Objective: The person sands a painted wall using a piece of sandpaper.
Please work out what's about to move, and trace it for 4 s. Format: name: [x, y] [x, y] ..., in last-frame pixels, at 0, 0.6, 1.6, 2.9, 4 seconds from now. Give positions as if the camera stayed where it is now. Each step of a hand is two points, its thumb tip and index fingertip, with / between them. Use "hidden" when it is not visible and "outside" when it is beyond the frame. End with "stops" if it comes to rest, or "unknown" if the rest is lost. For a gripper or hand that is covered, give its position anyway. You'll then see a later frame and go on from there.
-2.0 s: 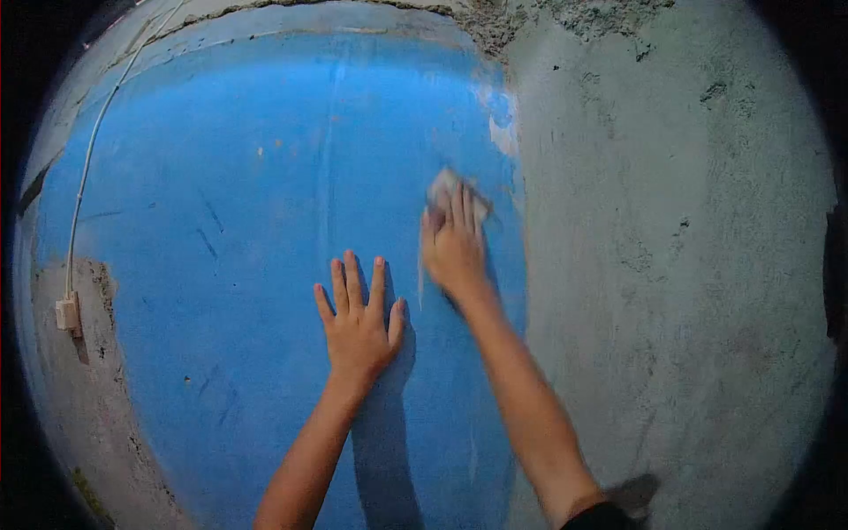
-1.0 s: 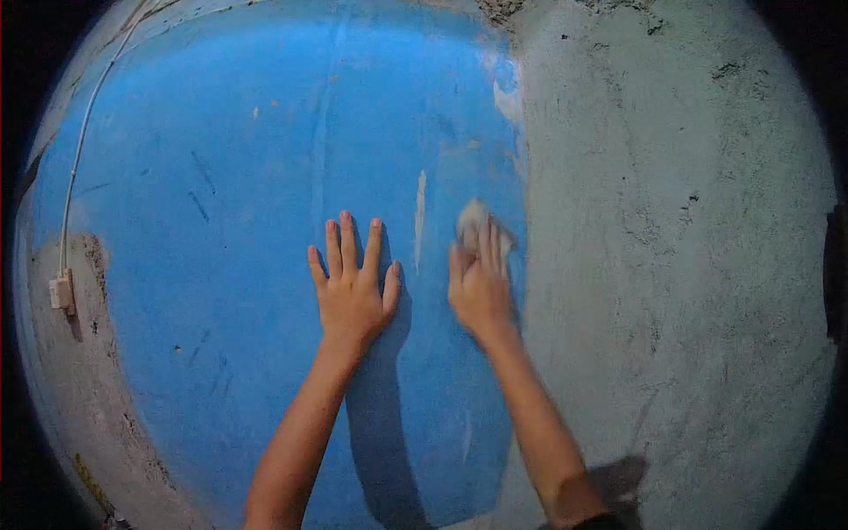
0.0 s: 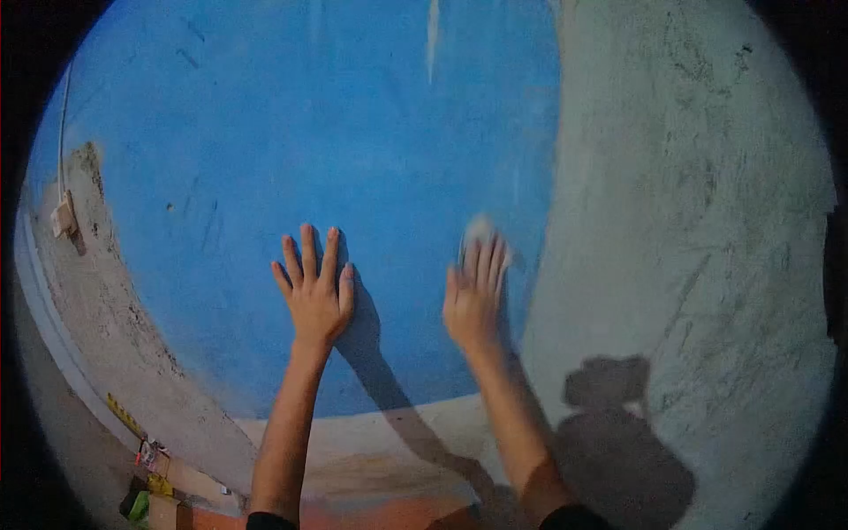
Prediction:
folded piece of sandpaper: [484, 244] [413, 341] [482, 287] [407, 304] [316, 351]
left hand: [342, 268]/[331, 232] [332, 312]/[326, 279] [355, 296]/[341, 265] [289, 319]/[276, 289] [221, 338]/[209, 310]
right hand: [451, 271]/[475, 239] [388, 353]/[409, 327] [447, 313]/[472, 284] [377, 328]/[399, 296] [299, 356]/[311, 331]

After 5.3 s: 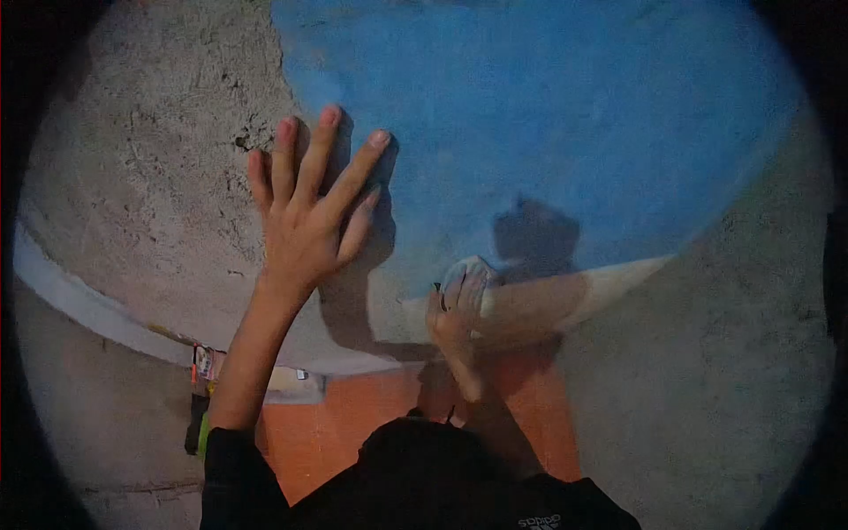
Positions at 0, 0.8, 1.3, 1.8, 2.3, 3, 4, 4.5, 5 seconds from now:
folded piece of sandpaper: [469, 282] [431, 309] [468, 279] [438, 281] [427, 303] [424, 300] [515, 271] [500, 278] [475, 291]
left hand: [369, 191]/[379, 139] [376, 204]/[390, 152] unknown
right hand: [434, 285]/[466, 259] [401, 299]/[431, 282] [427, 276]/[463, 262] [401, 282]/[436, 267] [396, 307]/[416, 280] [391, 299]/[421, 280] [463, 278]/[485, 264] [463, 272]/[491, 261] [442, 293]/[467, 278]

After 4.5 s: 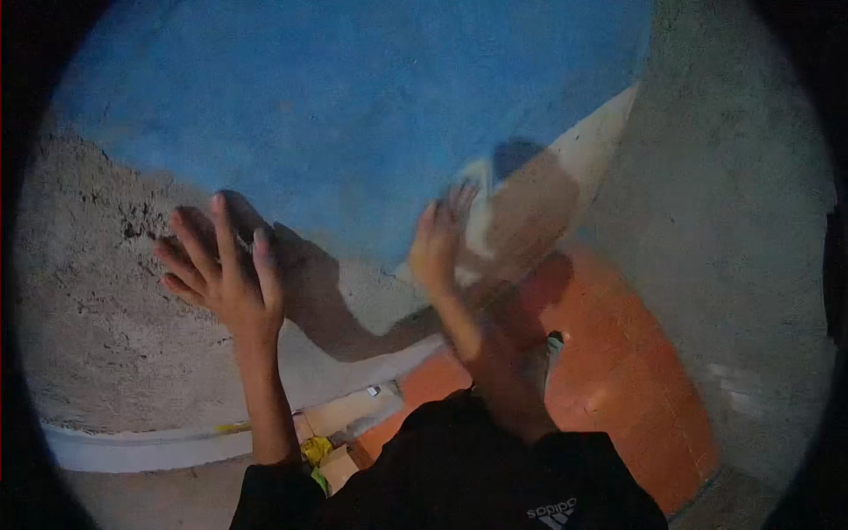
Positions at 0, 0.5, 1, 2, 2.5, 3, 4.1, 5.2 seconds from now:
folded piece of sandpaper: [466, 192] [449, 220] [511, 193] [607, 107] [630, 62] [616, 78] outside outside
left hand: [259, 236]/[222, 196] [348, 165]/[308, 112] [439, 108]/[414, 55] [496, 57]/[473, 8] [562, 21]/outside [573, 14]/outside outside outside
right hand: [425, 208]/[448, 182] [416, 241]/[432, 212] [481, 205]/[496, 183] [584, 110]/[587, 106] [612, 75]/[611, 68] [601, 87]/[604, 73] outside [637, 6]/outside

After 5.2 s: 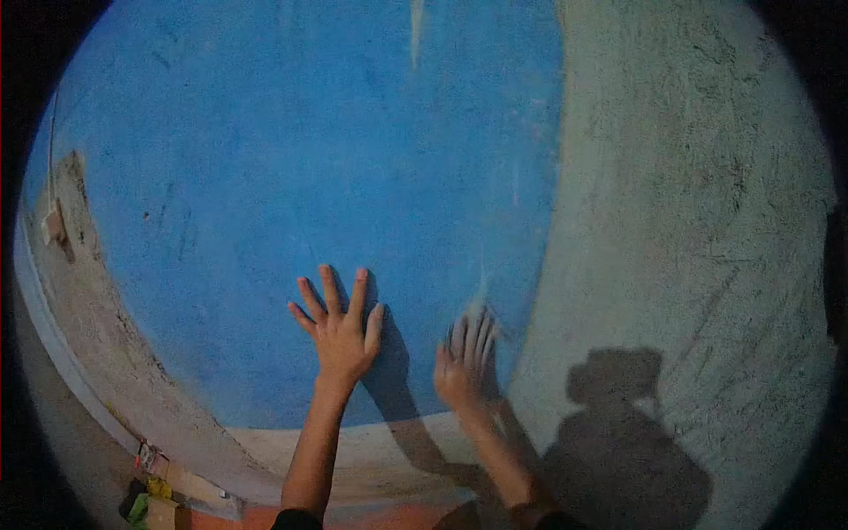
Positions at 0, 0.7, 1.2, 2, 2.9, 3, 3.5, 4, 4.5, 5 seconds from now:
folded piece of sandpaper: [477, 326] [480, 263] [434, 338] [370, 313] [412, 370] [419, 369] [488, 304] [522, 271] [515, 325] [476, 363]
left hand: [375, 311]/[359, 274] [374, 305]/[358, 269] [353, 325]/[341, 290] [281, 338]/[268, 304] [329, 346]/[315, 306] [349, 342]/[335, 302] [381, 337]/[364, 299] [377, 329]/[364, 297] [372, 327]/[355, 294] [373, 324]/[356, 290]
right hand: [440, 346]/[462, 316] [437, 286]/[463, 253] [398, 353]/[422, 327] [336, 337]/[361, 309] [378, 373]/[405, 357] [385, 375]/[413, 358] [451, 321]/[478, 294] [476, 306]/[500, 279] [480, 346]/[496, 328] [450, 368]/[474, 347]

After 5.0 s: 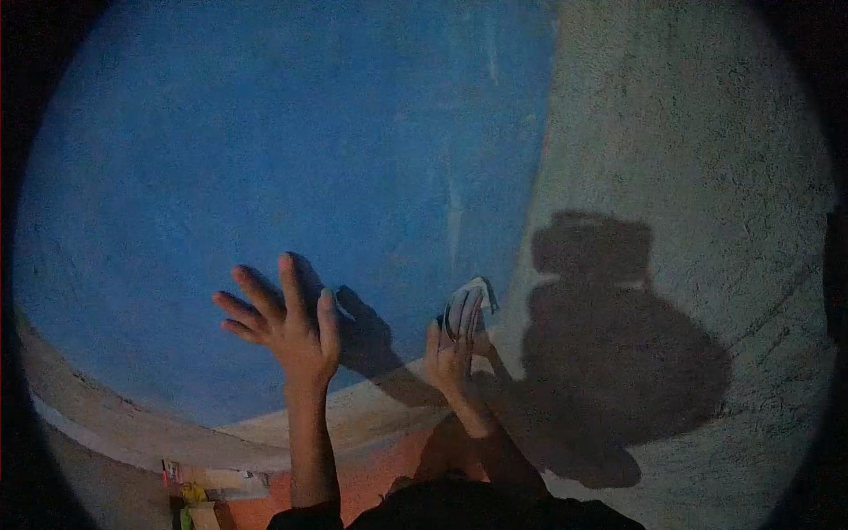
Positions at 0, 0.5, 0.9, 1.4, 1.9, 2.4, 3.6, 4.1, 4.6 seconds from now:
folded piece of sandpaper: [468, 302] [406, 314] [394, 328] [394, 291] [393, 214] [419, 172] [385, 292] [318, 263] [284, 318]
left hand: [323, 294]/[287, 256] [262, 332]/[222, 302] [220, 349]/[188, 316] [216, 355]/[187, 321] unknown
right hand: [437, 314]/[462, 282] [367, 339]/[393, 305] [360, 348]/[386, 316] [355, 317]/[390, 280] [335, 280]/[361, 241] [350, 238]/[386, 187] [339, 326]/[368, 293] [270, 324]/[300, 291] [255, 354]/[267, 331]

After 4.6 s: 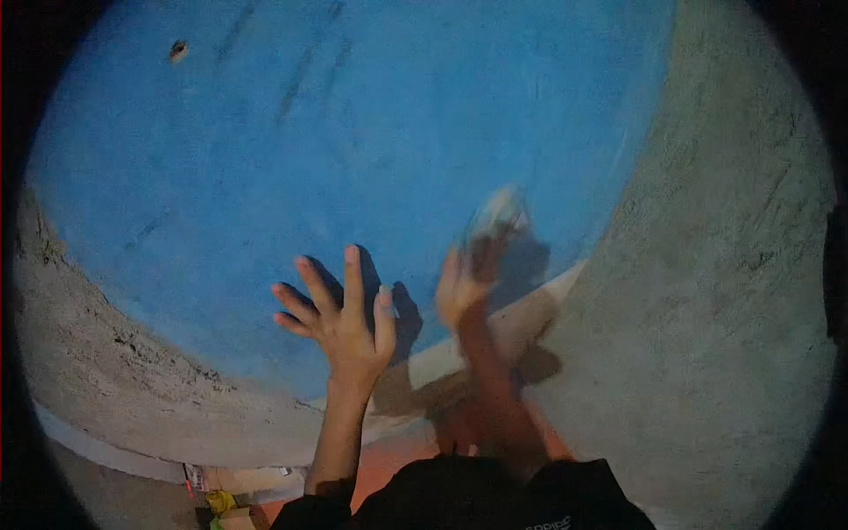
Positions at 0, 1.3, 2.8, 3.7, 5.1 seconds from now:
folded piece of sandpaper: [498, 219] [421, 302] [266, 271] [271, 360] [338, 300]
left hand: [382, 291]/[352, 251] [323, 330]/[280, 313] [198, 375]/[164, 349] [204, 395]/[175, 362] [210, 387]/[160, 361]
right hand: [443, 267]/[472, 235] [421, 339]/[390, 307] [246, 332]/[245, 282] [248, 380]/[257, 353] [285, 339]/[313, 317]

